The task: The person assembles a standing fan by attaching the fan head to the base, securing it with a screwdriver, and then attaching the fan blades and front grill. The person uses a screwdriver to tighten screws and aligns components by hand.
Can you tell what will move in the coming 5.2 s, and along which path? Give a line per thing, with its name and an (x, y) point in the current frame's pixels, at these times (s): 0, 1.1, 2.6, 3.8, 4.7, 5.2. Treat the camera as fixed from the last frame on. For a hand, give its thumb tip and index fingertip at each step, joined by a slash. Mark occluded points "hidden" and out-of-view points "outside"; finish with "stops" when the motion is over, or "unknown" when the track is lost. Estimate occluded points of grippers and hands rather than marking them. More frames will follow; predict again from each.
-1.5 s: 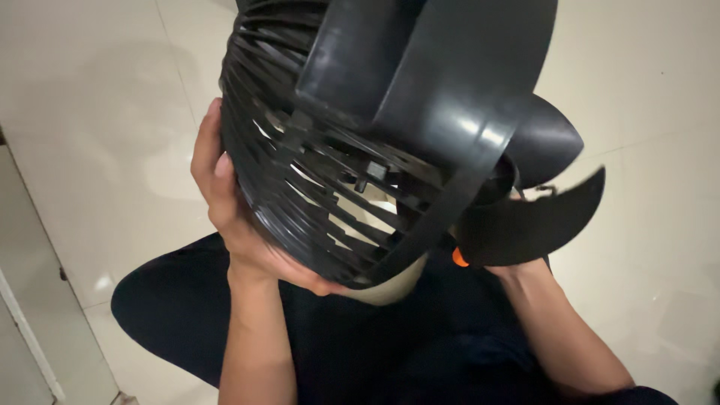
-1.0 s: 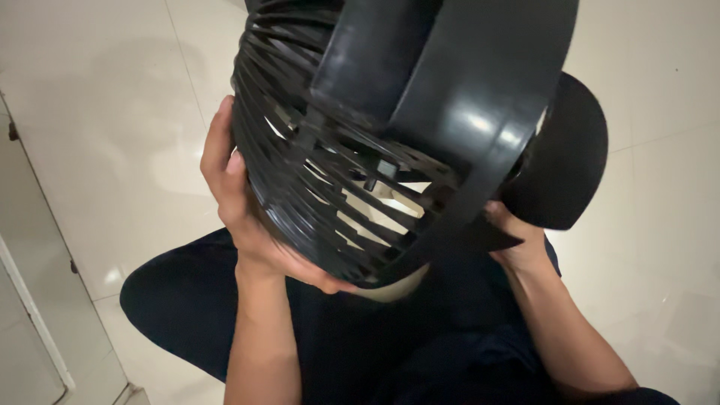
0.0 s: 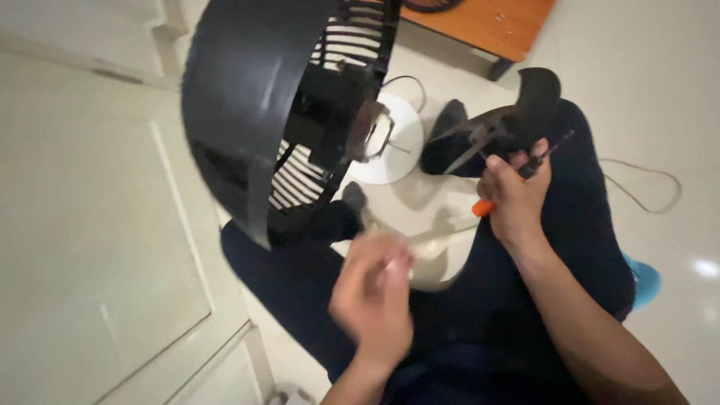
standing fan with black head cage: (292, 107) (292, 107) (292, 107) (299, 149) (286, 151) (295, 145)
black fan blade: (509, 126) (495, 133) hidden hidden hidden hidden
left hand: (380, 263)/(384, 246) (390, 137)/(397, 138) (386, 212)/(397, 217) (329, 274)/(222, 175) (328, 277)/(218, 168) (337, 241)/(219, 173)

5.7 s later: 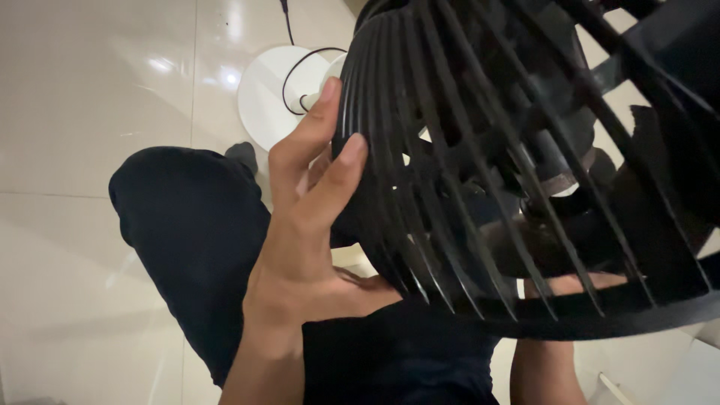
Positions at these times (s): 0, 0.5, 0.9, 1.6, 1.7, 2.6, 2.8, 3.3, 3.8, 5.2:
standing fan with black head cage: (529, 163) (528, 158) (539, 111) (541, 116) (541, 116) (541, 116) (541, 116) (541, 116) (541, 116) (507, 67)
black fan blade: hidden hidden (560, 181) (496, 147) stops
orange and black screwdriver: hidden hidden (589, 218) (523, 213) (500, 200) (531, 178) (479, 192) (475, 142) (422, 145) (444, 117)
left hand: (428, 276)/(368, 155) (429, 273)/(383, 144) (419, 230)/(354, 112) (345, 193)/(265, 125) (332, 219)/(304, 180) (336, 208)/(328, 177) (339, 218)/(322, 184) (348, 216)/(334, 192) (366, 151)/(352, 142) (321, 221)/(268, 182)

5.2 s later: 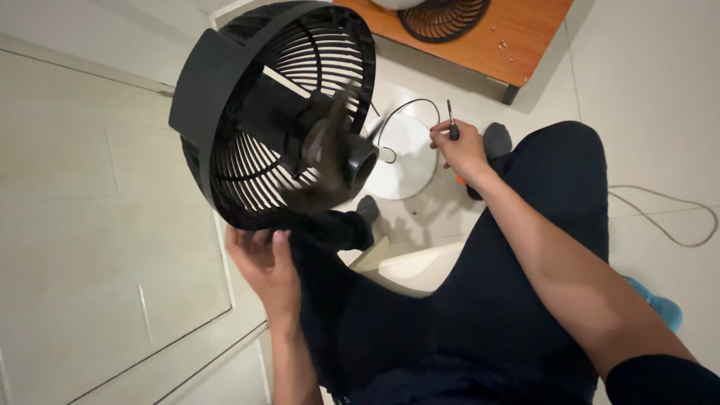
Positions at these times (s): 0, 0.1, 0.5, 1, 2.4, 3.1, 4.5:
standing fan with black head cage: (272, 115) (275, 111) (262, 121) (233, 190) (267, 136) (265, 128) (265, 128)
orange and black screwdriver: (454, 133) (455, 131) (480, 67) (484, 26) (506, 18) (469, 118) (520, 64)
round black front grill: (444, 11) (444, 11) (444, 11) (444, 11) (461, 6) (419, 135) (474, 45)
left hand: (283, 233)/(243, 215) (296, 227)/(256, 207) (289, 221)/(277, 203) (289, 242)/(262, 224) (303, 216)/(284, 199) (339, 227)/(332, 213) (397, 187)/(390, 176)
right hand: (434, 134)/(433, 133) (436, 132)/(435, 136) (462, 69)/(464, 81) (468, 25)/(473, 35) (498, 13)/(505, 18) (455, 121)/(465, 114) (514, 55)/(521, 58)

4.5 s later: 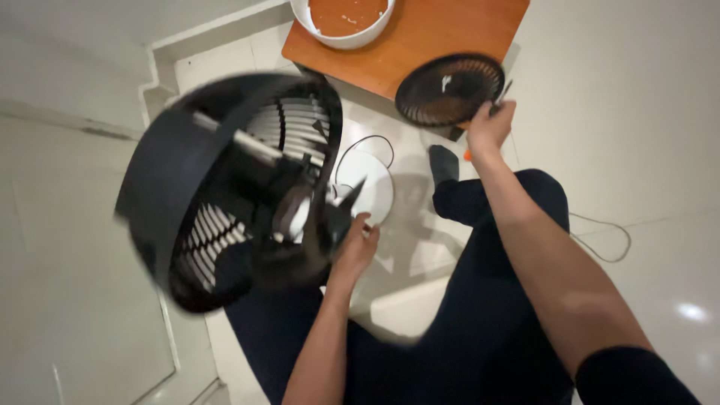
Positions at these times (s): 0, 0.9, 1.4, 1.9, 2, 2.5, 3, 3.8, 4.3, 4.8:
orange and black screwdriver: (494, 110) (420, 90) (383, 80) (521, 83) (577, 109) outside (550, 265) (443, 264) (452, 251) (456, 257)
round black front grill: (450, 90) (435, 42) stops
white plastic ring housing: (343, 13) (343, 13) (342, 13) (427, 40) (465, 67) (529, 391) outside (359, 389) (374, 387) (389, 356)
left hand: (376, 229)/(367, 216) (367, 227)/(362, 217) (378, 229)/(369, 213) (387, 235)/(386, 223) (390, 237)/(392, 225) (383, 333)/(383, 251) outside/(295, 334) (358, 388)/(256, 347) (351, 404)/(252, 350) (384, 393)/(290, 326)
right hand: (488, 102)/(494, 105) (398, 64)/(398, 43) (361, 72)/(358, 66) (497, 76)/(496, 75) (547, 101)/(544, 101) (678, 231)/(655, 232) (543, 230)/(522, 234) (432, 241)/(435, 229) (433, 241)/(434, 232) (434, 248)/(432, 245)

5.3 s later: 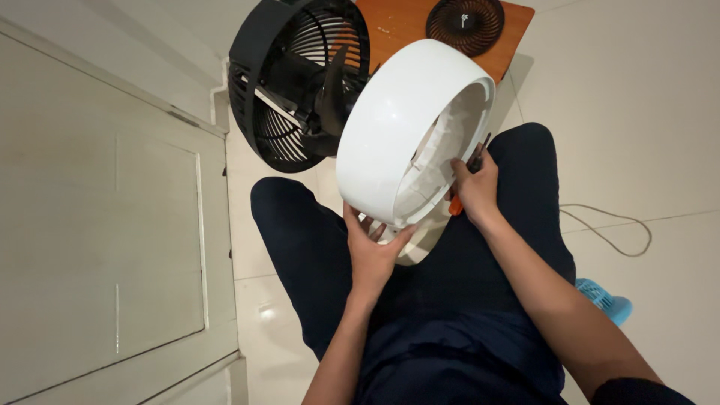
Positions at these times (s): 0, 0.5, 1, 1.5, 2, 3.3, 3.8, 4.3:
orange and black screwdriver: (472, 169) (451, 217) (464, 201) (453, 156) (462, 153) (445, 162) (468, 188) hidden
white plastic ring housing: (416, 133) (430, 137) (398, 162) (401, 166) (419, 142) (428, 131) (429, 142) (438, 174)
left hand: (413, 227)/(350, 192) (399, 225)/(344, 188) (351, 238)/(296, 188) (355, 221)/(309, 183) (386, 237)/(342, 202) (401, 229)/(351, 199) (391, 242)/(336, 208) (406, 254)/(358, 226)
right hand: (455, 159)/(456, 147) (432, 170)/(428, 175) (489, 143)/(457, 149) (501, 158)/(457, 143) (506, 148)/(467, 136) (507, 147)/(463, 135) (506, 138)/(467, 153) (489, 145)/(468, 136)

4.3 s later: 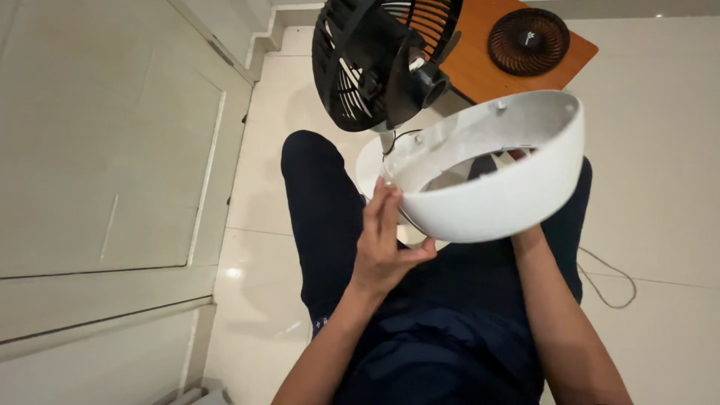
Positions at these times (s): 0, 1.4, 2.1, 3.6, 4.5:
standing fan with black head cage: (380, 54) (380, 54) (380, 54) (380, 54) outside
orange and black screwdriver: hidden (536, 192) hidden (561, 78) (579, 89)
white plastic ring housing: (484, 166) (496, 181) (470, 173) (429, 62) (521, 61)
left hand: (429, 234)/(395, 189) (424, 233)/(397, 206) (417, 233)/(370, 191) (395, 187)/(373, 153) (359, 50)/outside
right hand: (540, 155)/(520, 141) (546, 158)/(546, 155) (520, 163)/(533, 139) (540, 49)/(552, 17) (572, 65)/(564, 55)

